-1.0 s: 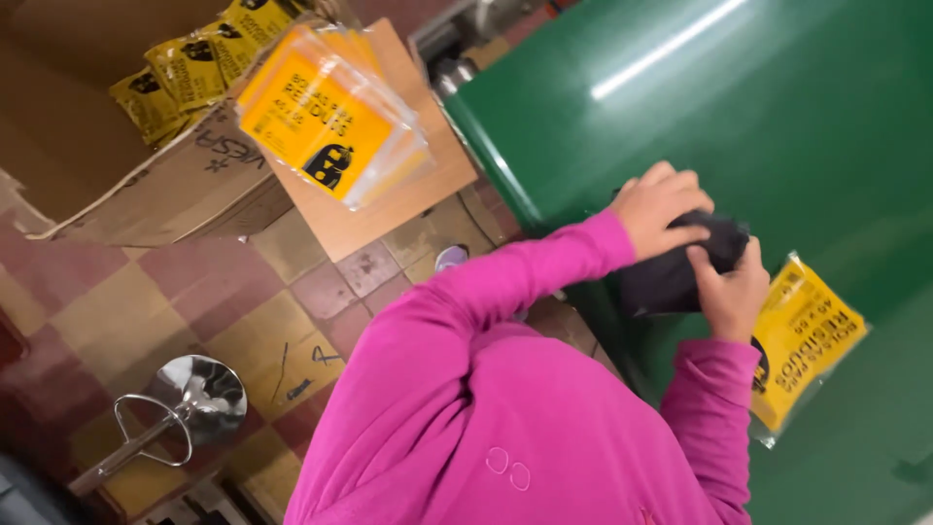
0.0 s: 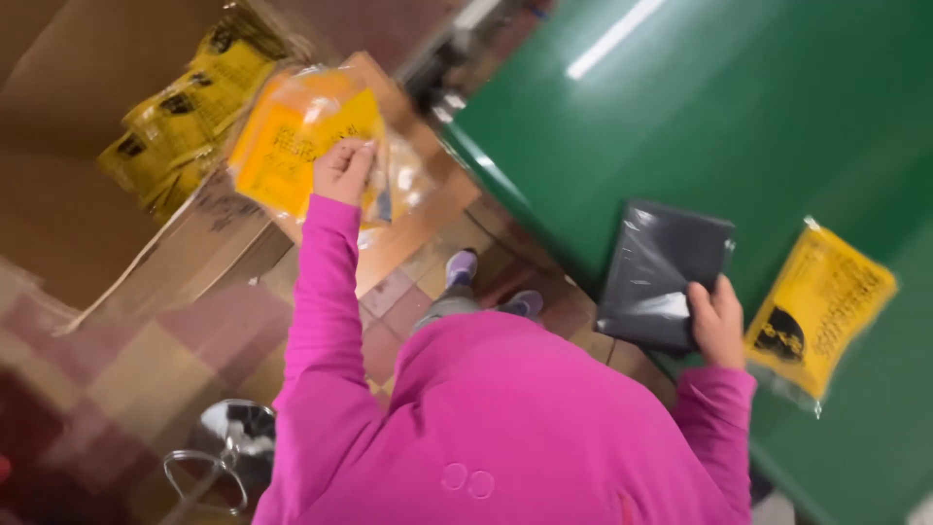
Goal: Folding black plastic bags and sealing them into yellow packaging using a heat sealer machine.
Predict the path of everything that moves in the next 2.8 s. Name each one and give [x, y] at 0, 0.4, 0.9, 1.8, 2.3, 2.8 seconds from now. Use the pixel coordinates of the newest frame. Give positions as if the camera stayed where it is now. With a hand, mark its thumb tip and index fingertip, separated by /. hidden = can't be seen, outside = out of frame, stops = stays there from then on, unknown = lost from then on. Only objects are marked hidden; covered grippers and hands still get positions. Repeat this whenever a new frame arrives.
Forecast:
folded black plastic bags: [665, 277] [685, 326] [636, 293] [625, 322] hidden hidden
yellow printed packaging sleeve: [335, 149] [721, 151] [750, 164] [705, 265] outside [878, 330]
left hand: [374, 153]/[380, 152] [677, 221]/[672, 214] [693, 239]/[694, 226] [581, 294]/[581, 285] [814, 282]/[823, 272] [832, 338]/[869, 282]
right hand: [693, 284]/[695, 272] [724, 339]/[728, 314] [671, 295]/[677, 290] [688, 336]/[684, 344] [890, 365]/[880, 370] [796, 374]/[794, 378]

